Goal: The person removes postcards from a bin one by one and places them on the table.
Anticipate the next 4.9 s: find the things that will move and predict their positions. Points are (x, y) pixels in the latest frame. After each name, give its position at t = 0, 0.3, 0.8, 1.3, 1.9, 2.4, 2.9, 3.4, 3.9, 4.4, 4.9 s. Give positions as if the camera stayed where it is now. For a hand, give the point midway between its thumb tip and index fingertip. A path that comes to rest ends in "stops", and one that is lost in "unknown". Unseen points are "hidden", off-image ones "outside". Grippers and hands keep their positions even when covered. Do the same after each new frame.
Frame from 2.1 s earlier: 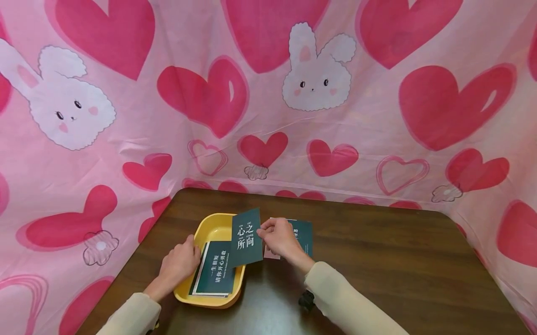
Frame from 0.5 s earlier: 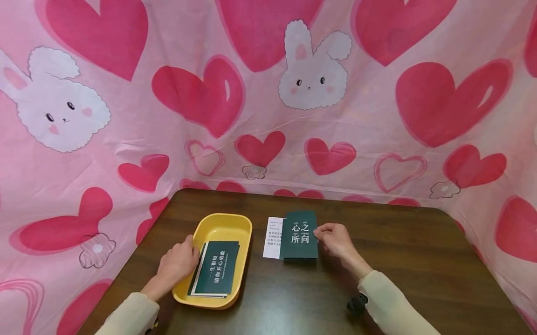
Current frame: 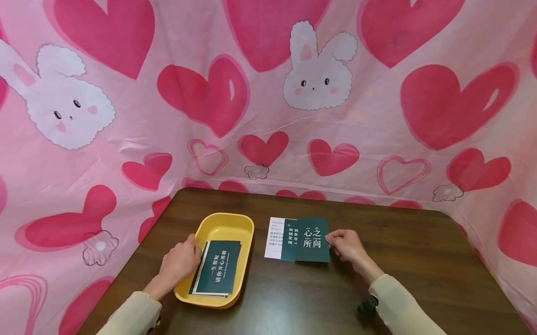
right hand: (328, 241) (328, 244) (329, 244) (329, 247) (329, 247) (329, 247) (331, 247) (330, 246) (320, 236) (294, 224) (263, 228)

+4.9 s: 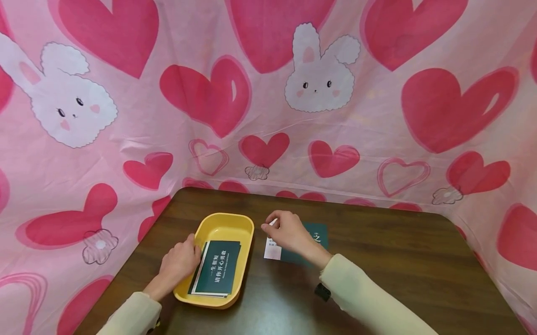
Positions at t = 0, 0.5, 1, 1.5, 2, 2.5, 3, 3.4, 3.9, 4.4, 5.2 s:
dark green postcard with two lines of white text: (218, 267) (218, 267) (218, 267) (218, 267) (218, 267) (217, 268) (217, 266) (216, 267) (215, 267) (214, 264) (211, 258)
right hand: (263, 228) (244, 230) (233, 238) (228, 243) (223, 247) (220, 255) (220, 259) (221, 258) (215, 264) (216, 261) (215, 248)

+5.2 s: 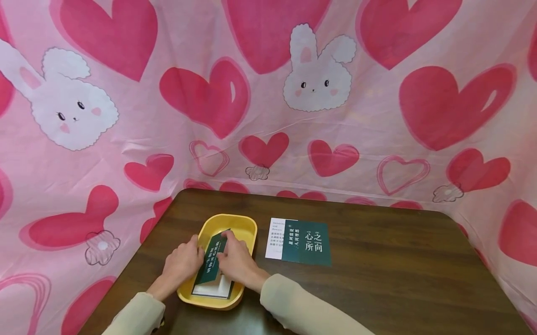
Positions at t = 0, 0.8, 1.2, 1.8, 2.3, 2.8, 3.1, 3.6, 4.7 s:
dark green postcard with two lines of white text: (212, 258) (212, 254) (212, 254) (222, 251) (252, 241) (282, 236) (299, 236) (315, 238) (331, 244)
right hand: (216, 248) (216, 244) (220, 244) (232, 247) (265, 240) (297, 236) (315, 238) (331, 241) (347, 246)

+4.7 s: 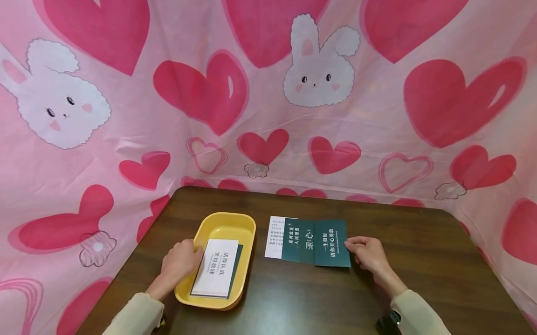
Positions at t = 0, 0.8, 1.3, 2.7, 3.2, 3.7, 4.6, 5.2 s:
right hand: (348, 245) (349, 250) (349, 250) (349, 252) (349, 250) (343, 245) (296, 218) (250, 217)

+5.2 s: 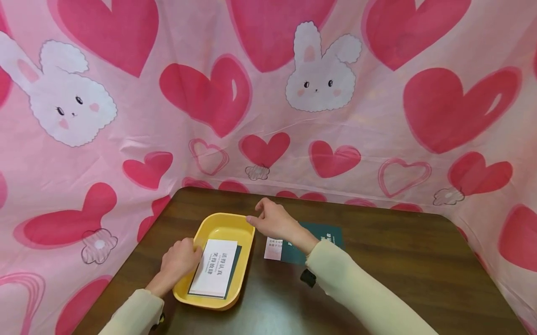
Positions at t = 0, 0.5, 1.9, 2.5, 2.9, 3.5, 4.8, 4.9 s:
white postcard with two lines of dark text: (214, 268) (214, 268) (212, 267) (214, 267) (214, 265) (216, 254) (235, 234) (240, 230)
right hand: (251, 218) (229, 229) (223, 258) (227, 254) (230, 253) (228, 246) (243, 233) (249, 230)

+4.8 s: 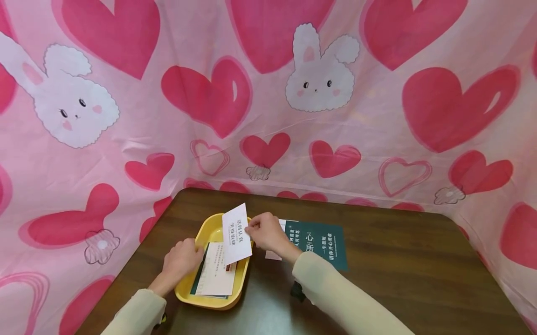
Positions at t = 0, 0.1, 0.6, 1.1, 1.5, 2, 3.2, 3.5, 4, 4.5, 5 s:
white postcard with two lines of dark text: (237, 234) (241, 230) (275, 219) (312, 227) (340, 241) (346, 248) stops
right hand: (244, 232) (250, 230) (288, 222) (328, 230) (355, 246) (361, 252) (363, 257) stops

